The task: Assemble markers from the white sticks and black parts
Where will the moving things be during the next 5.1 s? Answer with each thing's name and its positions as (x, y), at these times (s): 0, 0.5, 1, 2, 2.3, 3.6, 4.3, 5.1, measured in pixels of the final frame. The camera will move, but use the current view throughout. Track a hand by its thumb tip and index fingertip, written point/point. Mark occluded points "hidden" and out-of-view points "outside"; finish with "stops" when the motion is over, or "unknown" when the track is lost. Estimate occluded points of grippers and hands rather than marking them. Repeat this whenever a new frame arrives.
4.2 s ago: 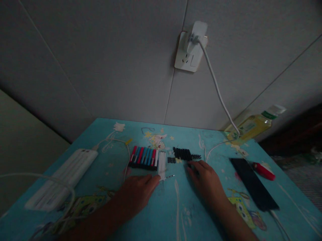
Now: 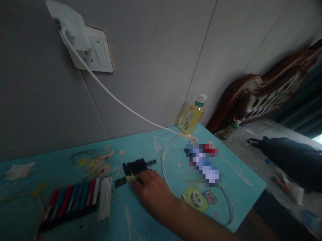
thin white stick: hidden hidden (107, 220) (111, 204) (113, 207) (99, 217) (118, 209) (100, 229)
right hand: (138, 190)/(137, 189) (143, 182)/(140, 179) (115, 221)/(114, 217) (127, 194)/(124, 194) (133, 182)/(132, 181) (107, 221)/(97, 215) (119, 196)/(106, 189) (103, 237)/(97, 227)

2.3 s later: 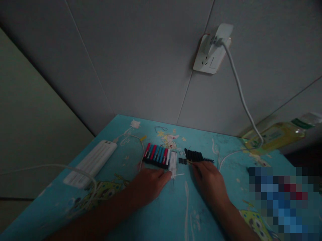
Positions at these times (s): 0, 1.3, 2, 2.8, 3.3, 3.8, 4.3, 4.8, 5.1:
thin white stick: (179, 175) (174, 175) (182, 178) (173, 183) (172, 176) (173, 171) (173, 175) (172, 179) (173, 178)
left hand: (165, 179)/(169, 176) (168, 180)/(172, 175) (169, 184)/(171, 176) (168, 184)/(173, 174) (167, 182)/(172, 171) (167, 182)/(172, 172) stops
right hand: (195, 167)/(193, 166) (180, 182)/(175, 173) (183, 171)/(177, 160) (174, 189)/(171, 180) (173, 187)/(171, 177) (173, 187)/(170, 174) (175, 186)/(172, 173) (177, 183)/(172, 174) (177, 183)/(173, 175)

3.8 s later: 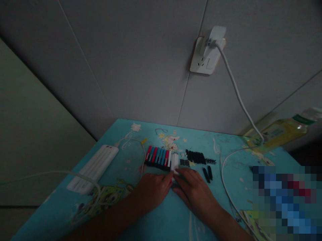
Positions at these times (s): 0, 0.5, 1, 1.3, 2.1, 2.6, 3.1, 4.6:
red marker barrel: (171, 182) (170, 180) (170, 182) (171, 181) (175, 187) (176, 182) (174, 187) (172, 162)
thin white stick: (175, 173) (175, 177) (174, 181) (175, 180) hidden hidden hidden hidden
left hand: (169, 184)/(174, 174) (169, 182)/(172, 172) (169, 182)/(172, 175) (168, 181)/(173, 174) (175, 190)/(179, 177) (174, 188)/(179, 180) (168, 190)/(177, 182) (165, 169)/(170, 162)
right hand: (176, 189)/(172, 176) (177, 187)/(173, 175) (179, 185)/(174, 176) (179, 184)/(175, 176) (178, 191)/(174, 185) (184, 181)/(178, 176) (176, 196)/(170, 188) (194, 172)/(191, 170)

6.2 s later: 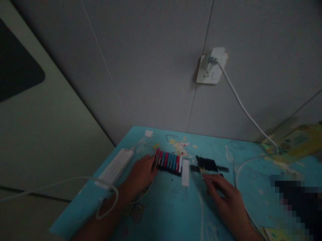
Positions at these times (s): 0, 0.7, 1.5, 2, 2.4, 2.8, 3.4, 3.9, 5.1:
left hand: (155, 167)/(157, 162) (155, 164)/(158, 158) (156, 170)/(158, 167) (169, 174)/(172, 157) (178, 182)/(186, 168) (176, 182)/(185, 169) (176, 183)/(183, 167) (176, 183)/(178, 165) unknown
right hand: (207, 183)/(203, 178) (207, 183)/(202, 179) (206, 182)/(201, 178) (205, 182)/(200, 178) (205, 182)/(200, 178) (209, 179)/(203, 172) (206, 178)/(205, 176) (206, 177)/(204, 174) (198, 164)/(194, 162)

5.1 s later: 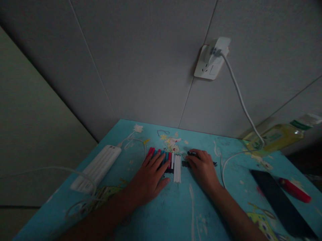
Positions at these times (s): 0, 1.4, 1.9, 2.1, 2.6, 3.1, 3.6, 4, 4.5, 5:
right hand: (190, 159)/(186, 158) (211, 182)/(202, 182) (211, 181)/(201, 181) (211, 180)/(203, 182) (211, 181)/(202, 183) (206, 185)/(204, 193) (203, 186)/(200, 195) (202, 188)/(200, 198) (197, 198)/(199, 210) (200, 194)/(199, 205)

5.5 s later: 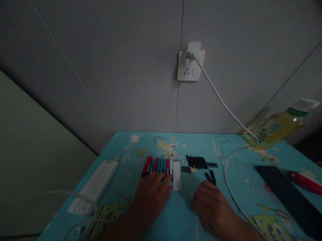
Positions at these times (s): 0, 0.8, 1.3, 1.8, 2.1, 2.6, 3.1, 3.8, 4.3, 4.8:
white marker barrel with black end: (171, 168) (171, 168) (182, 201) (179, 196) (178, 191) (178, 191) (177, 190) (176, 192) (174, 202) (173, 190)
left hand: (170, 186)/(172, 179) (170, 182)/(176, 177) (172, 224)/(181, 213) (170, 203)/(177, 196) (172, 196)/(175, 194) (170, 196)/(175, 192) (170, 196)/(177, 189) (175, 198)/(176, 195) (173, 203)/(173, 199) (172, 200)/(172, 196)
right hand: (198, 203)/(199, 215) (195, 200)/(196, 212) (188, 202)/(181, 188) (187, 197)/(186, 198) (188, 192)/(179, 182) (189, 166)/(185, 161) (190, 167)/(187, 165) (195, 197)/(187, 188) (187, 208)/(178, 201) (188, 200)/(183, 187)

